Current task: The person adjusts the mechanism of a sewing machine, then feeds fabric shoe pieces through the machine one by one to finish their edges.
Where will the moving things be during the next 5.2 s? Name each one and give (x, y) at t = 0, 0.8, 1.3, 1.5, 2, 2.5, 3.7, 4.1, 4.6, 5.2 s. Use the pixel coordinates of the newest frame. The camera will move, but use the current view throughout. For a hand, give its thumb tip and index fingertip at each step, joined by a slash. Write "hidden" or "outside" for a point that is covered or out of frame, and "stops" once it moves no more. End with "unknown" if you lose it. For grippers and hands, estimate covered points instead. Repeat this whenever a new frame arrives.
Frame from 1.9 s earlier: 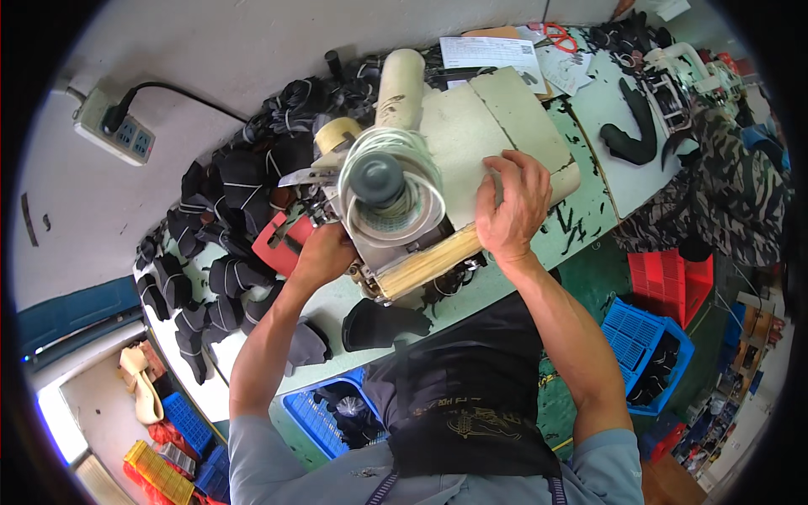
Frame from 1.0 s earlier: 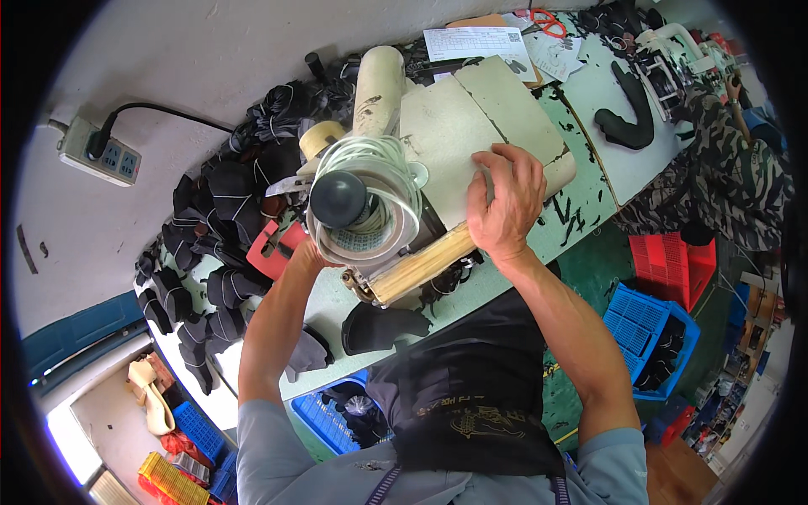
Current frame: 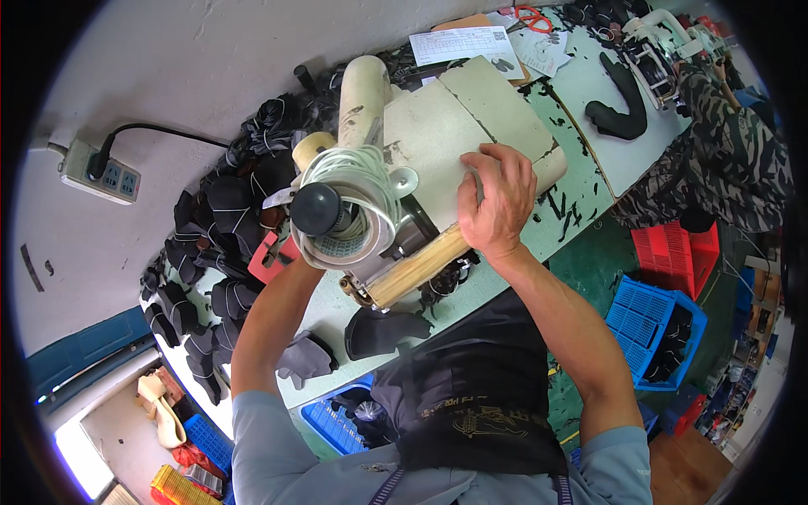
right hand: (470, 179)/(470, 159) (469, 179)/(468, 161) (467, 181)/(467, 162) (466, 181)/(465, 162) (470, 181)/(468, 163) (463, 180)/(464, 162) (462, 181)/(463, 163) (464, 181)/(464, 164) (467, 182)/(468, 163) (474, 209)/(480, 193)

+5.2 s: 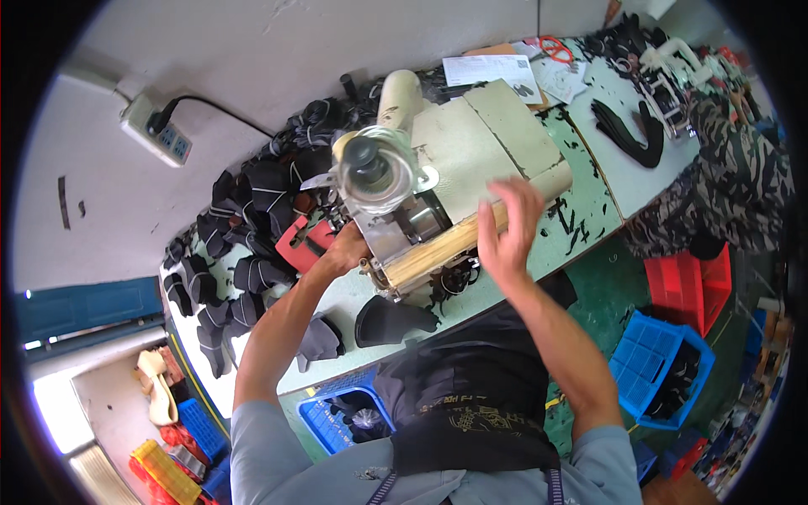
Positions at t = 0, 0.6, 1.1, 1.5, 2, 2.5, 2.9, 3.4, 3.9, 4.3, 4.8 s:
left hand: (385, 243)/(388, 223) (390, 239)/(397, 231) (412, 249)/(428, 240) (415, 255)/(430, 256) (394, 237)/(402, 229) (405, 238)/(420, 223) (415, 244)/(430, 235) (413, 245)/(424, 235) (405, 250)/(411, 246) (403, 252)/(416, 231) (405, 255)/(418, 241)
right hand: (485, 208)/(491, 193) (442, 306)/(441, 300) (481, 303)/(479, 300) (504, 298)/(502, 295) stops

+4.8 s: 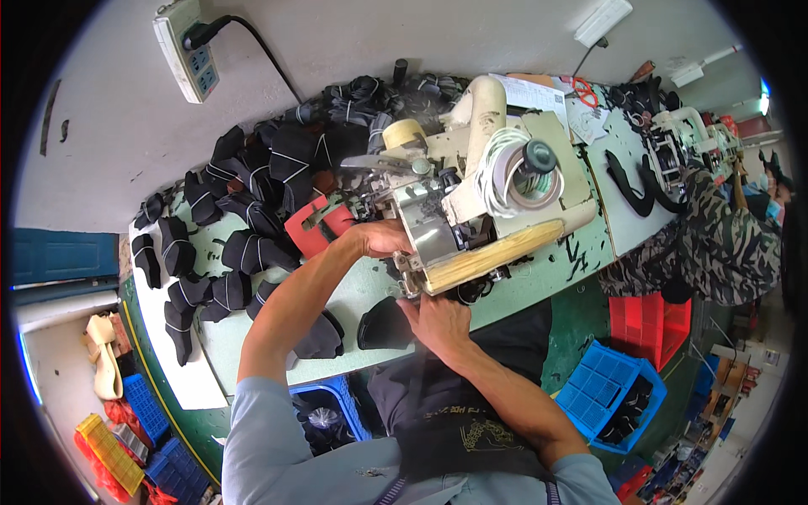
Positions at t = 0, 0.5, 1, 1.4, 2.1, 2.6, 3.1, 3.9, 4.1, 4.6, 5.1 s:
flat metal machine lever: (375, 164) (375, 164) (375, 164) (375, 164) (401, 170) (420, 175) (432, 189) (432, 193) (433, 195) (434, 199) (432, 202)
left hand: (421, 258)/(432, 246) (427, 255)/(438, 247) (419, 252)/(421, 240) (354, 199)/(352, 175) (407, 230)/(384, 217) (419, 177)/(407, 159) (438, 169)/(412, 147) (441, 170)/(416, 147) (436, 169)/(422, 144) (415, 180)/(433, 157) (362, 172)/(356, 166)
right hand: (404, 302)/(428, 304) (412, 299)/(426, 303) (414, 303)/(428, 307) (487, 286)/(505, 277) (449, 328)/(452, 315) (429, 293)/(431, 254) (430, 281)/(438, 240) stops

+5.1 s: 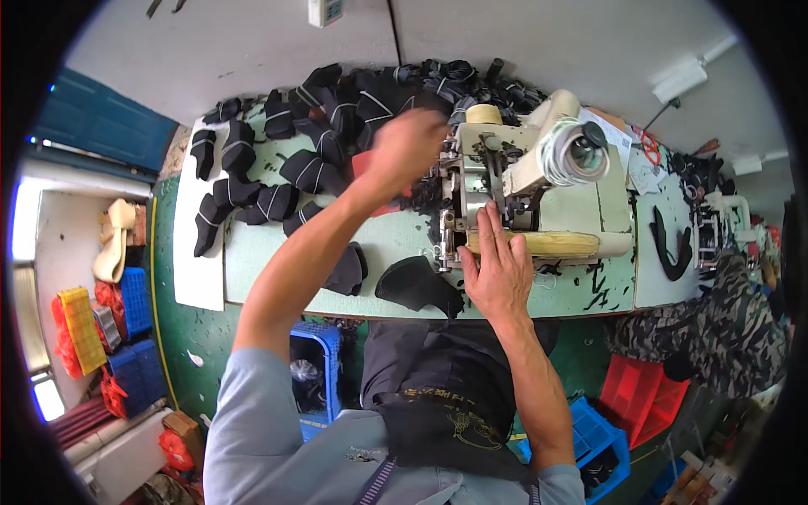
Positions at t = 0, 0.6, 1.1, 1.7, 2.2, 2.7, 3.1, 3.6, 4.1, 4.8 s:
red guard plate: (372, 179) (373, 170) (446, 189) (459, 184) stops
clump of black fabric scraps: (427, 197) (427, 197) (427, 197) (423, 197) (398, 223) (577, 359) hidden hidden hidden hidden
round black machine knob: (593, 135) (593, 135) (593, 135) (593, 135) (593, 135) (593, 135) (593, 135) (593, 135) (593, 135) (573, 120)
left hand: (439, 135)/(435, 130) (357, 155)/(350, 164) (448, 153)/(436, 153) (422, 212)/(412, 185) (393, 240)/(395, 224) (520, 356)/(526, 335) (392, 306)/(384, 307) (373, 298)/(368, 291) (575, 150)/(555, 99) (573, 140)/(524, 113)
right hand: (466, 249)/(486, 211) (463, 249)/(483, 211) (465, 250)/(484, 213) (465, 250)/(483, 210) (482, 300)/(478, 278) (589, 345)/(588, 337) (581, 310)/(584, 308) (566, 311)/(572, 304) stops

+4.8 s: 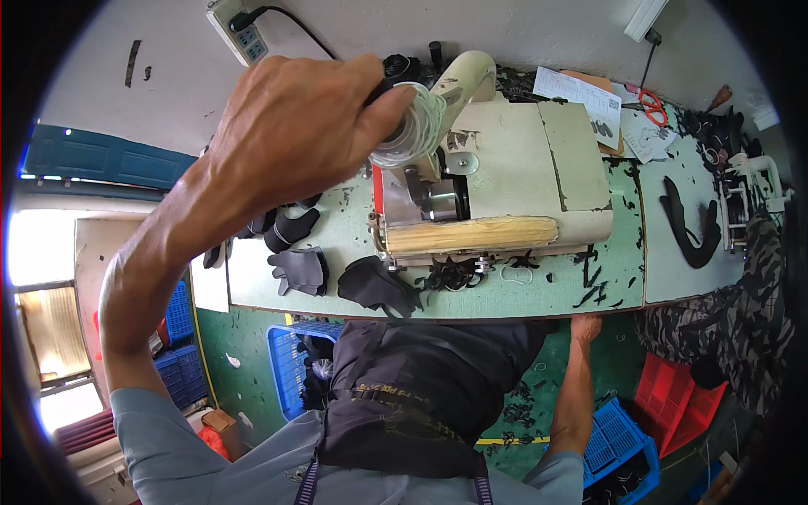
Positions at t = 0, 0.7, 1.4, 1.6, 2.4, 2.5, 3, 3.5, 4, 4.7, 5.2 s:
black fabric shoe piece: (377, 285) (377, 285) (377, 285) (377, 285) (384, 282) (382, 280) (437, 274) (478, 263) (441, 297) (431, 290) (431, 245)
left hand: (404, 108)/(350, 101) (450, 89)/(342, 119) (307, 256)/(305, 248) (322, 271)/(321, 257) (395, 302)/(400, 292) (388, 301)/(392, 289) (412, 228)/(413, 232) (432, 242)/(435, 237) (412, 303)/(434, 260) (403, 280)/(408, 266) (408, 219)/(402, 214)
right hand: (579, 308)/(586, 302) (572, 321)/(569, 326) (482, 262)/(492, 271) (487, 263)/(501, 273) (481, 263)/(496, 272) (475, 269)/(501, 264) (450, 277)/(453, 262) (488, 274)/(497, 253) (434, 345)/(420, 346) (433, 278)/(449, 260) (470, 235)/(480, 218)

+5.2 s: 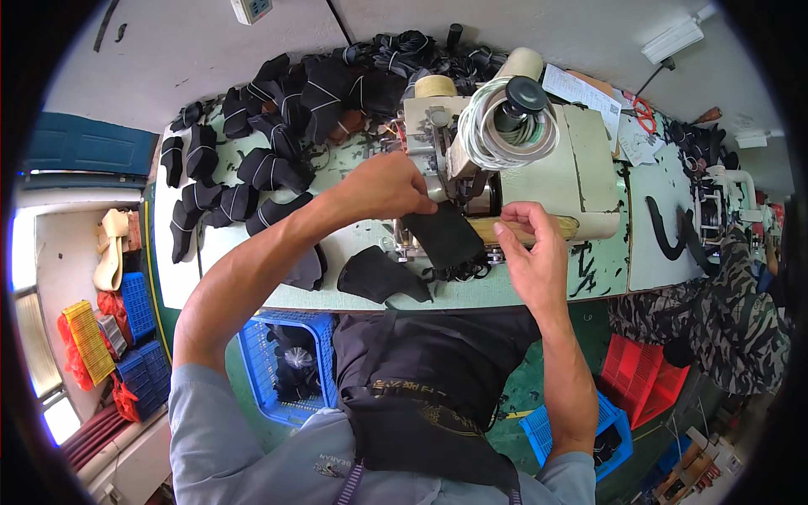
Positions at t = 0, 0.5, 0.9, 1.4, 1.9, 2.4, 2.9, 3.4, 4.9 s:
black fabric shoe piece: (446, 236) (447, 233) (522, 225) (522, 277) (528, 276) (538, 258) (584, 260) (606, 191) (586, 187)
left hand: (428, 209)/(416, 202) (437, 200)/(420, 191) (439, 239)/(425, 234) (451, 297)/(448, 293) (452, 302)/(448, 296) (446, 306)/(443, 304) (450, 317)/(444, 316) (450, 323)/(448, 322) (448, 326)/(442, 327)
right hand: (496, 229)/(507, 213) (491, 234)/(501, 206) (531, 234)/(537, 209) (533, 285)/(546, 266) (538, 283)/(552, 267) (556, 274)/(563, 254) (600, 269)/(605, 251) (583, 216)/(597, 201) (564, 231)/(589, 202)

